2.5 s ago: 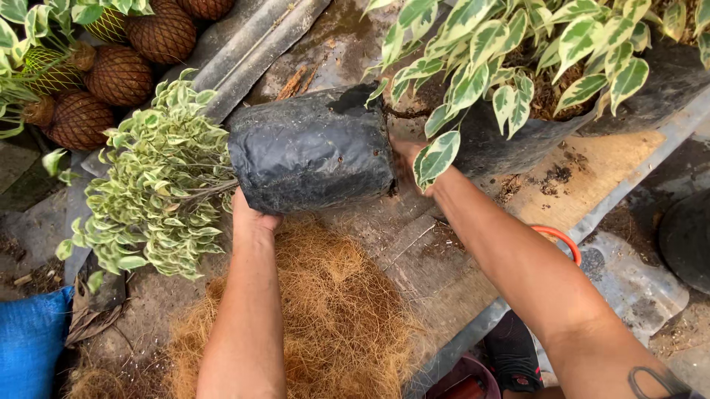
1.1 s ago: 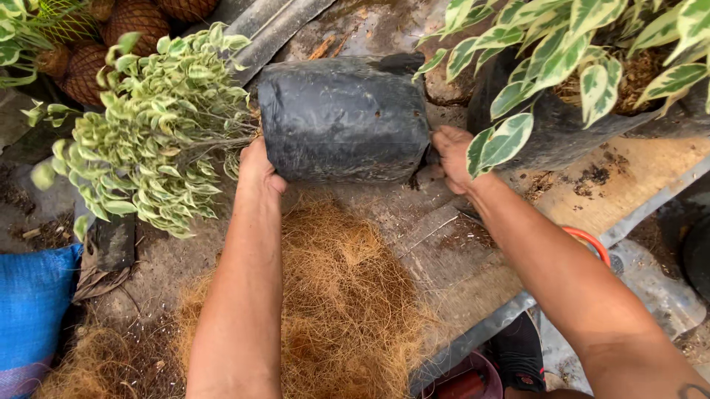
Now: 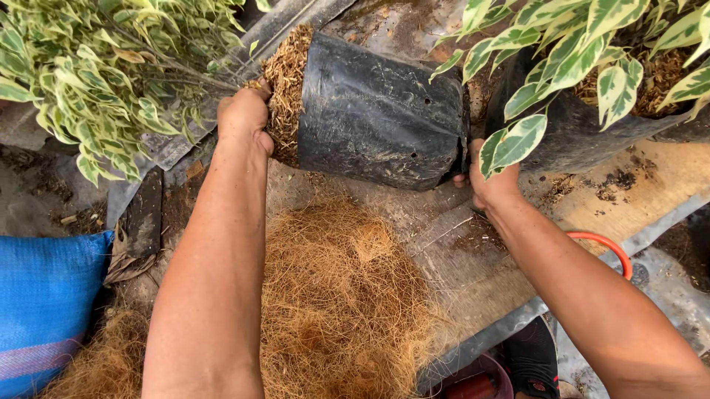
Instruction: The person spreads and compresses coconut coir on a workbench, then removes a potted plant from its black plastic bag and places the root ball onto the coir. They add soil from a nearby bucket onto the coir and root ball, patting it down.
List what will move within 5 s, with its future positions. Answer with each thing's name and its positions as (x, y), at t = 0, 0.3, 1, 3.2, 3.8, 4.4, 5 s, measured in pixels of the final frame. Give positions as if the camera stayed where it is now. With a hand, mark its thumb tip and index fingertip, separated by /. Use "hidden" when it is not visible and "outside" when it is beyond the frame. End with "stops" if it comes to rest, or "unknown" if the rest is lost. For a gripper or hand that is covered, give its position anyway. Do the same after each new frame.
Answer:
variegated ficus plant with root ball: (205, 83) (199, 93) (191, 117) (185, 185) (196, 137) (291, 82) (304, 77)
black plastic nursery bag: (383, 113) (384, 133) (409, 107) (373, 44) (388, 55) (421, 61) (421, 61)
left hand: (261, 81)/(265, 95) (219, 102)/(226, 113) (175, 122)/(184, 130) (184, 193)/(193, 189) (189, 149)/(195, 153) (299, 100)/(291, 112) (328, 134)/(295, 109)
right hand: (476, 146)/(470, 156) (481, 140)/(483, 153) (523, 45)/(529, 26) outside (410, 109)/(426, 84) (400, 120)/(416, 70) (338, 146)/(341, 68)

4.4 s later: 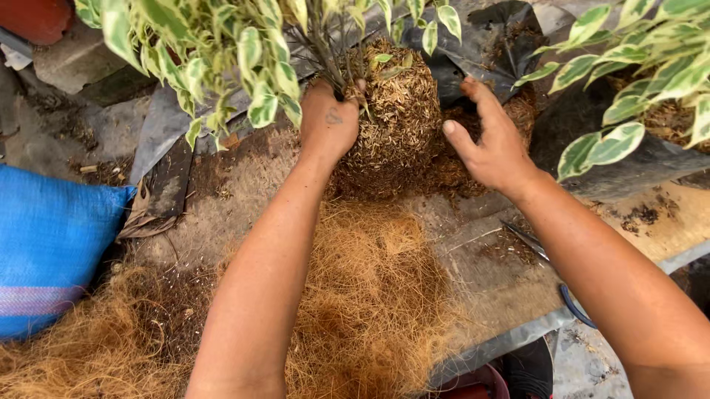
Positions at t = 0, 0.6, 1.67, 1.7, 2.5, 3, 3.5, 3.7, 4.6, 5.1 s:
variegated ficus plant with root ball: (349, 72) (362, 69) (408, 116) (406, 116) (399, 106) (395, 100) (381, 88) (384, 86) (379, 88) (395, 88)
left hand: (354, 90)/(341, 101) (371, 128)/(342, 99) (387, 115)/(357, 79) (387, 116)/(357, 77) unknown
right hand: (451, 124)/(472, 81) (385, 139)/(398, 68) (531, 96)/(521, 94) (529, 100)/(520, 99) (332, 291)/(327, 252) (387, 217)/(402, 190) (391, 141)/(412, 106) (412, 111)/(426, 90) (382, 141)/(397, 106) (398, 115)/(432, 67)

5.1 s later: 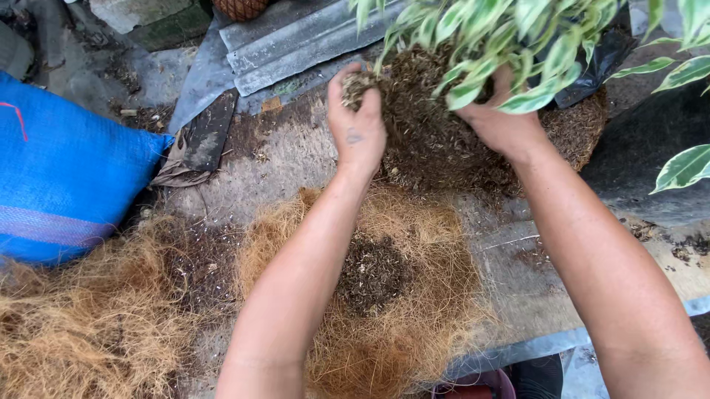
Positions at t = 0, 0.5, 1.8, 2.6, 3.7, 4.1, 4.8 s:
variegated ficus plant with root ball: (455, 72) (461, 78) (457, 86) (459, 79) (451, 71) (454, 86) (457, 87)
scissors with orange and blue handles: outside outside outside outside outside outside (603, 273)
left hand: (374, 99)/(360, 71) (363, 291)/(360, 250) (413, 101)/(403, 73) (415, 82)/(405, 79) (433, 92)/(419, 75) (403, 92)/(401, 82) (396, 82)/(390, 82)
right hand: (453, 101)/(498, 55) (458, 102)/(486, 66) (444, 116)/(459, 85) (456, 107)/(466, 90) (457, 99)/(467, 87) (544, 162)/(561, 157) (600, 305)/(622, 283)

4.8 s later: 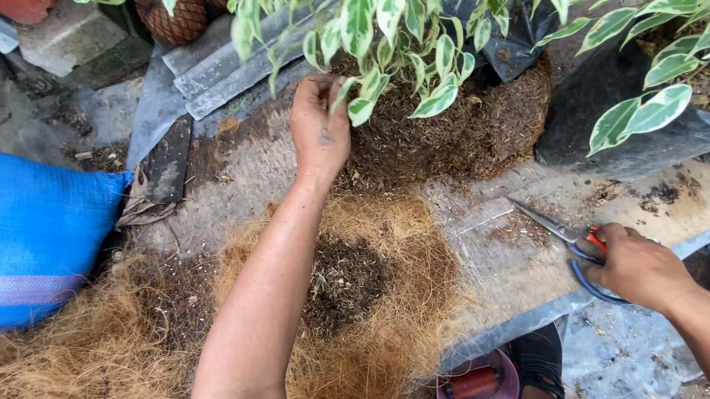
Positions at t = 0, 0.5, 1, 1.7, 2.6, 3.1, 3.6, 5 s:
variegated ficus plant with root ball: (405, 78) (397, 68) (413, 101) stops
scissors with orange and blue handles: (577, 238) (440, 183) (495, 215) (558, 212) (534, 262) stops
left hand: (342, 83)/(337, 84) (347, 72)/(344, 69) (342, 111)/(338, 109) (319, 168)/(310, 140) outside outside/(163, 381) (208, 396)/(173, 370) (224, 374)/(192, 349)
right hand: (585, 268)/(602, 242) (458, 164)/(418, 222) (496, 239)/(487, 237) (553, 230)/(555, 195) (301, 301)/(290, 265) (331, 315)/(315, 275) (346, 284)/(351, 232) (499, 98)/(569, 65)

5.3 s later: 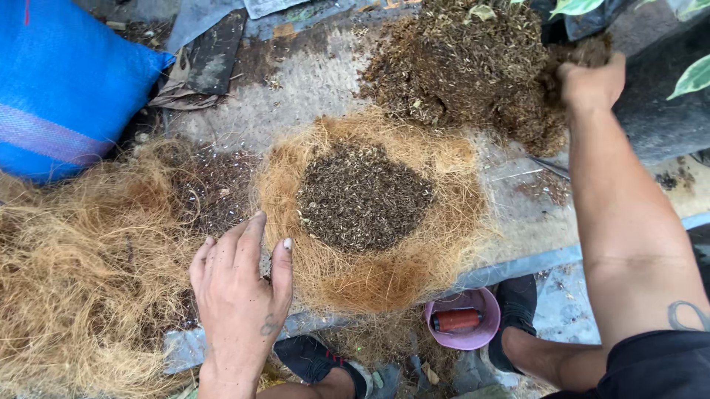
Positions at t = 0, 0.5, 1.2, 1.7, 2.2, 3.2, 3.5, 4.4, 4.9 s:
left hand: (284, 244)/(257, 214) (282, 240)/(255, 211) (258, 257)/(228, 228) (259, 260)/(226, 232) (258, 260)/(227, 232) (270, 255)/(241, 224) (264, 258)/(234, 228) (272, 257)/(244, 229) (270, 259)/(240, 230)
right hand: (565, 69)/(612, 52) (486, 132)/(484, 123) (420, 164)/(438, 143) (402, 158)/(415, 127) (365, 158)/(368, 130) (344, 221)/(340, 199) (386, 241)/(373, 229) (316, 192)/(316, 155) (371, 212)/(390, 173)

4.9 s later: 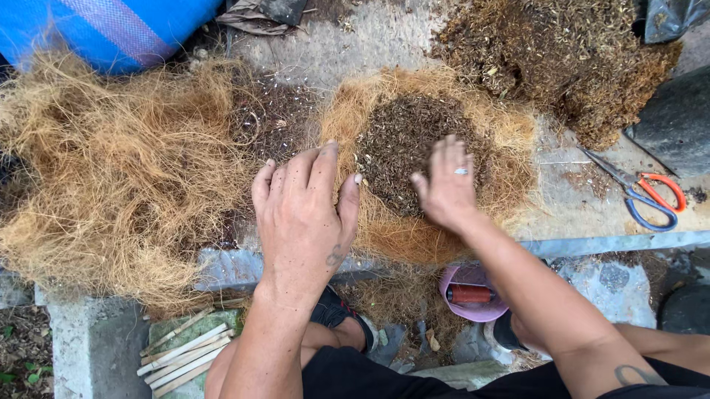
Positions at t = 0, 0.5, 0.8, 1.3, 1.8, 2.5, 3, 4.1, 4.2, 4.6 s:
left hand: (352, 179)/(329, 144) (346, 179)/(324, 143) (348, 178)/(327, 142) (347, 179)/(326, 142) (350, 179)/(327, 144) (355, 177)/(333, 142) (353, 178)/(331, 142) (352, 182)/(331, 144) (345, 183)/(325, 145) (324, 188)/(301, 153)
right hand: (412, 175)/(438, 141) (435, 198)/(457, 165) (405, 184)/(417, 147) (400, 148)/(404, 110) (418, 184)/(430, 146) (391, 183)/(396, 144) (407, 161)/(431, 124) (426, 188)/(437, 151) (450, 165)/(460, 138) (545, 117)/(603, 79)

